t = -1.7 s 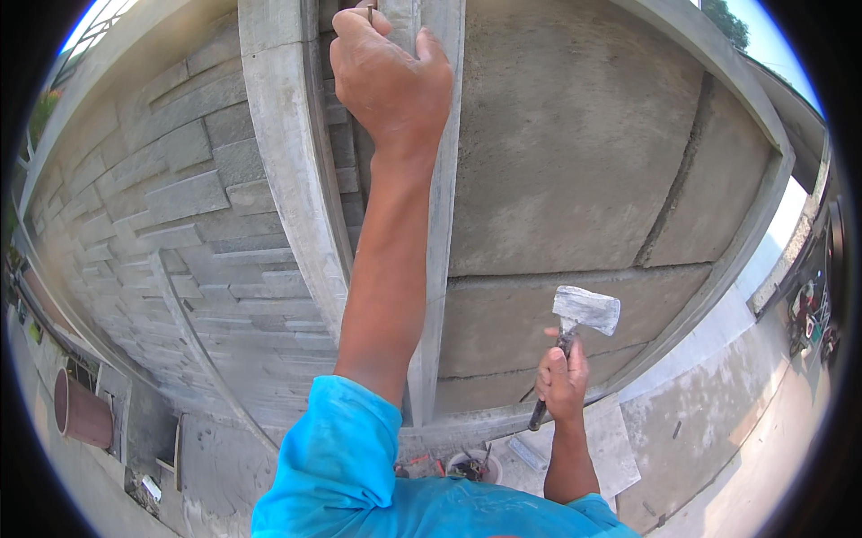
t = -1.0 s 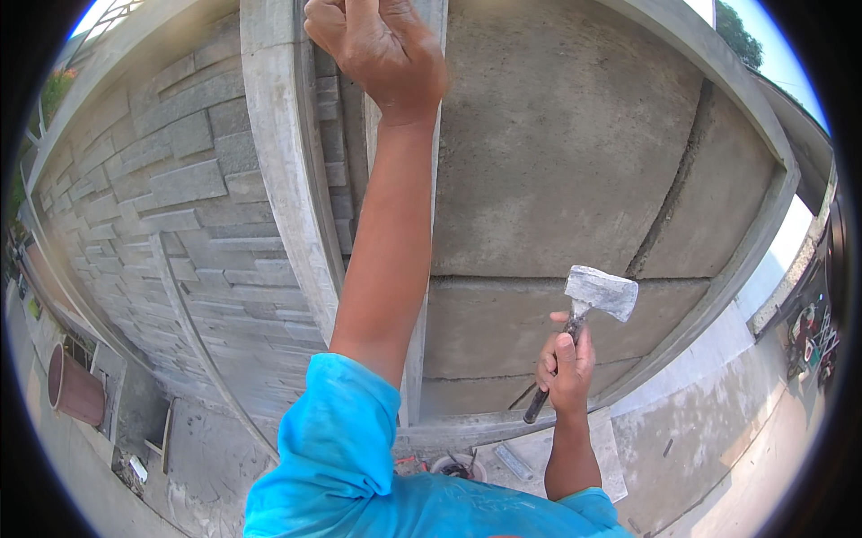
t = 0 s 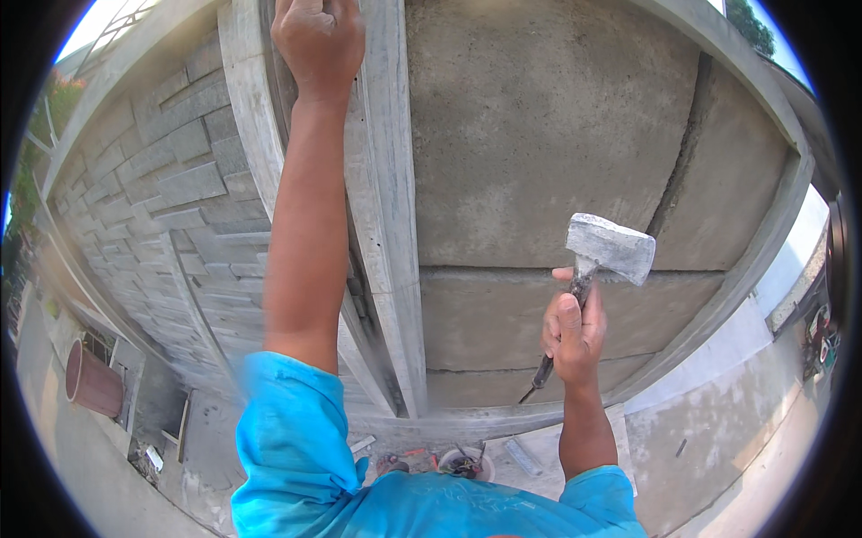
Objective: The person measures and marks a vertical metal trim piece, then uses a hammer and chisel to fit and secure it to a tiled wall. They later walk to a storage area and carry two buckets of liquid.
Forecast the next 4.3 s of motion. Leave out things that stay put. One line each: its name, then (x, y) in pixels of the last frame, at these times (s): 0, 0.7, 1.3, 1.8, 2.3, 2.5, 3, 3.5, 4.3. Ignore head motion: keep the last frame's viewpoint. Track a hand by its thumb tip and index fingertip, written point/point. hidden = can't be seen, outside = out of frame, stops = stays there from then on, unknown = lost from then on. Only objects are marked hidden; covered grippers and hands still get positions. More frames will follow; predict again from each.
hatchet-style hammer with dark handle: (583, 280) (597, 173) (515, 8) outside outside (436, 65) (402, 77) (420, 77) (432, 68)
right hand: (567, 295)/(557, 275) (572, 186)/(578, 159) (483, 28)/(490, 28) unknown

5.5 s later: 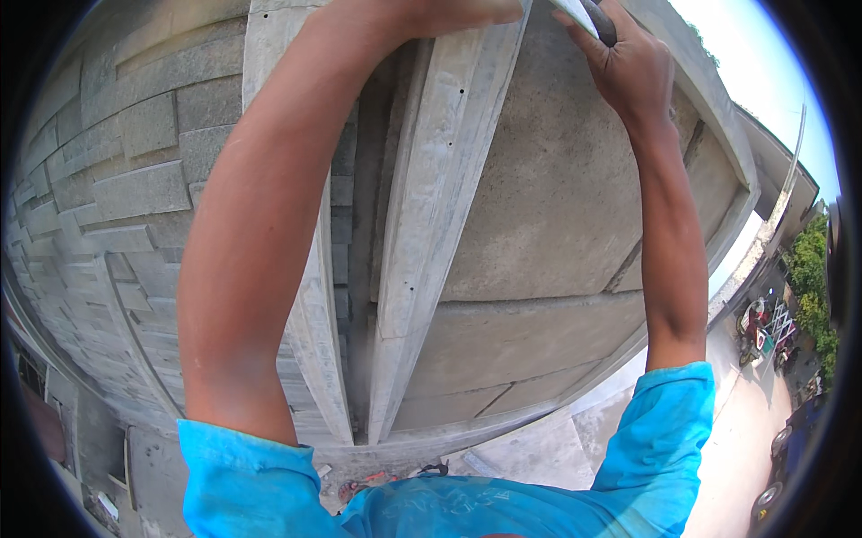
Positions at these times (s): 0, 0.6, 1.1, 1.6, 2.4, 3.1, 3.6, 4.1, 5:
hatchet-style hammer with dark handle: (593, 20) (615, 29) (618, 30) (617, 21) (637, 22) (652, 23) (635, 13) (620, 2) (633, 5)
right hand: (576, 22)/(613, 37) (586, 35)/(609, 37) (585, 35)/(607, 28) (577, 20)/(599, 12) (595, 19)/(611, 5) (592, 8)/outside (591, 7)/(609, 0) (594, 9)/(607, 3) (595, 11)/(612, 7)

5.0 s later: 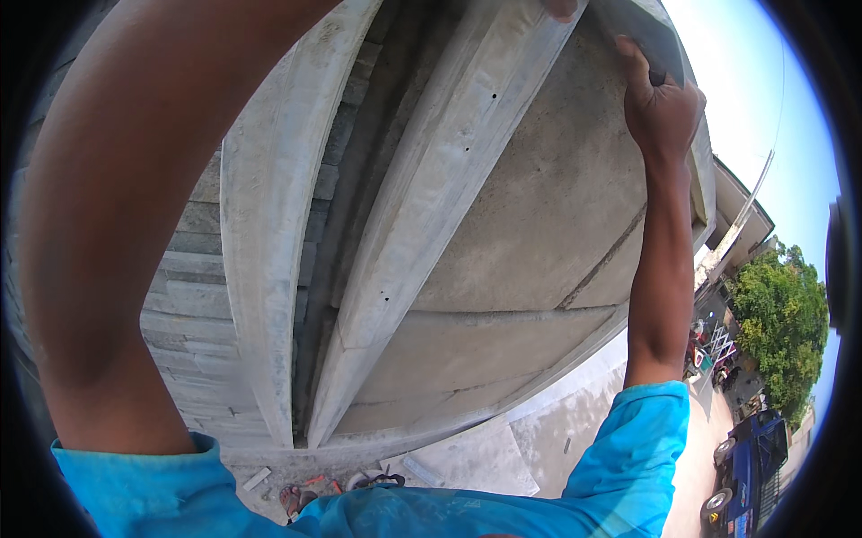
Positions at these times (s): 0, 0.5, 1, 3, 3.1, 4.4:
hatchet-style hammer with dark handle: (651, 51) (644, 53) (718, 265) (597, 132) (596, 137) (566, 144)
left hand: outside outside outside (536, 25)/outside (536, 28)/outside (552, 23)/outside
right hand: (615, 47)/(627, 47) (616, 45)/(626, 48) (701, 260)/(675, 268) outside/(607, 4) outside/(610, 6) outside/(599, 15)

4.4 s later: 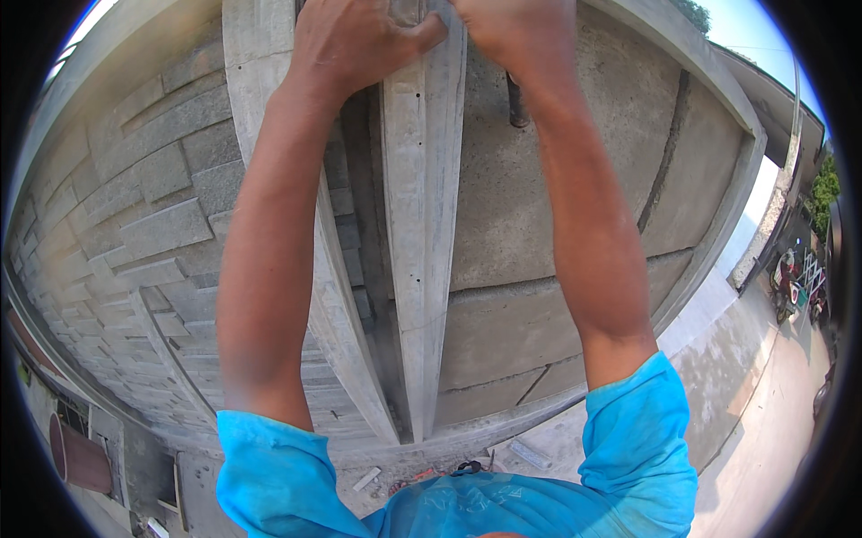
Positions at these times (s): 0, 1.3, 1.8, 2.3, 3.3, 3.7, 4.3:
hatchet-style hammer with dark handle: (517, 100) hidden hidden (546, 38) (507, 7) (521, 26) (506, 6)
left hand: (445, 4)/outside outside outside outside outside outside outside
right hand: outside outside outside (527, 39)/(570, 34) (505, 22)/(546, 17) (504, 34)/(533, 10) (501, 29)/(533, 7)

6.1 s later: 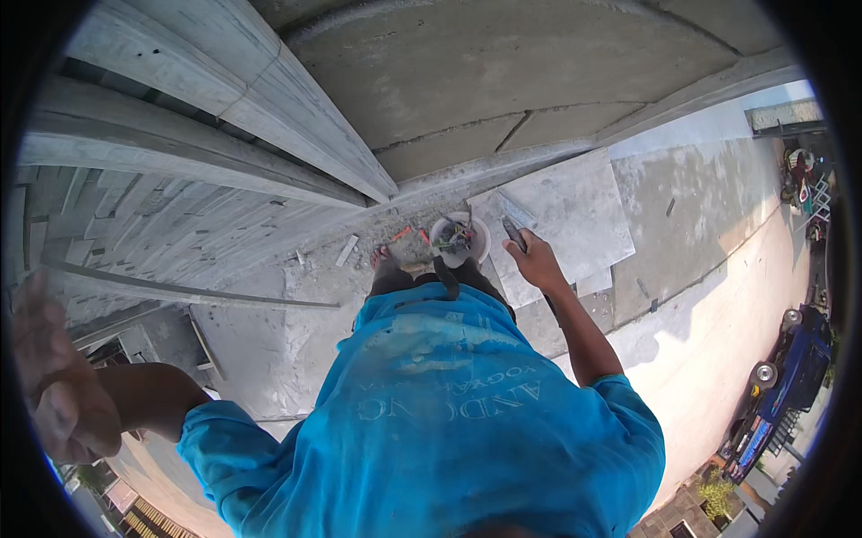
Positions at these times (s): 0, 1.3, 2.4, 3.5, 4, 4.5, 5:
hatchet-style hammer with dark handle: (519, 242) (462, 272) (579, 218) hidden (567, 221) stops
red-handled pliers: (404, 235) (404, 235) (432, 273) (439, 321) (420, 369) (468, 406) (509, 371)
white tool bucket: (459, 238) (450, 250) (572, 201) (556, 197) stops
left hand: (100, 417)/(98, 377) (405, 282)/(399, 278) (431, 287)/(424, 288) (444, 336)/(447, 334) (407, 378)/(414, 354) (448, 404)/(469, 371) (498, 374)/(523, 351)
right hand: (505, 247)/(517, 250) (472, 257)/(477, 256) (555, 215)/(555, 209) (457, 314)/(451, 301) (429, 385)/(426, 362) (509, 439)/(488, 413) (528, 422)/(532, 397)

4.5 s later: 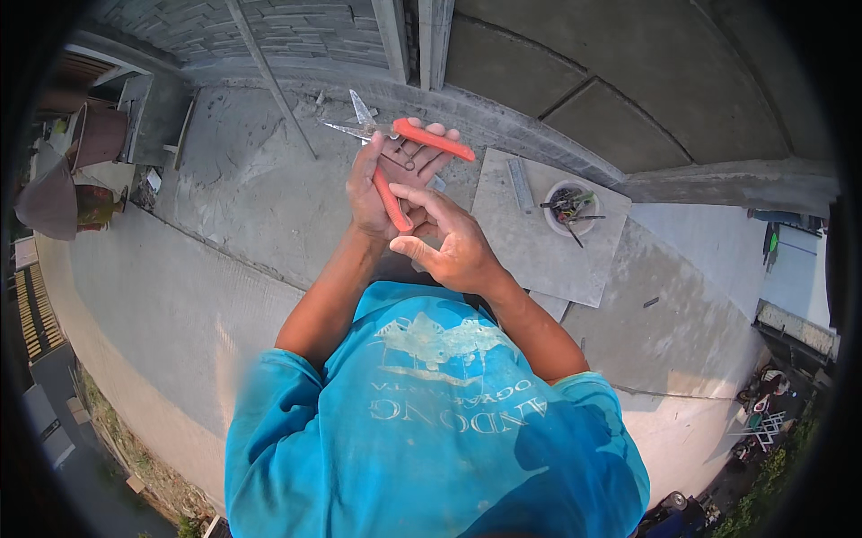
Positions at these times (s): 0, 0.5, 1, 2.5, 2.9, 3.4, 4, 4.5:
red-handled pliers: (388, 148) (449, 171) (396, 156) (537, 219) (572, 198) stops
trowel with wooden handle: (414, 177) (414, 177) (414, 177) (414, 177) (414, 177) (419, 197) (423, 199) (478, 229)
left hand: (371, 133)/(419, 122) (441, 155)/(480, 167) (387, 136)/(415, 147) (455, 192)/(445, 188) (401, 190)/(403, 175) (401, 187)/(398, 185) (401, 210)/(397, 203) (431, 248)/(427, 247)
right hand: (391, 248)/(395, 197) (425, 259)/(450, 235) (407, 217)/(410, 208) (527, 222)/(527, 227) (566, 229)/(563, 231) (454, 233)/(454, 236) (452, 239)/(451, 240) (449, 219)/(441, 221)

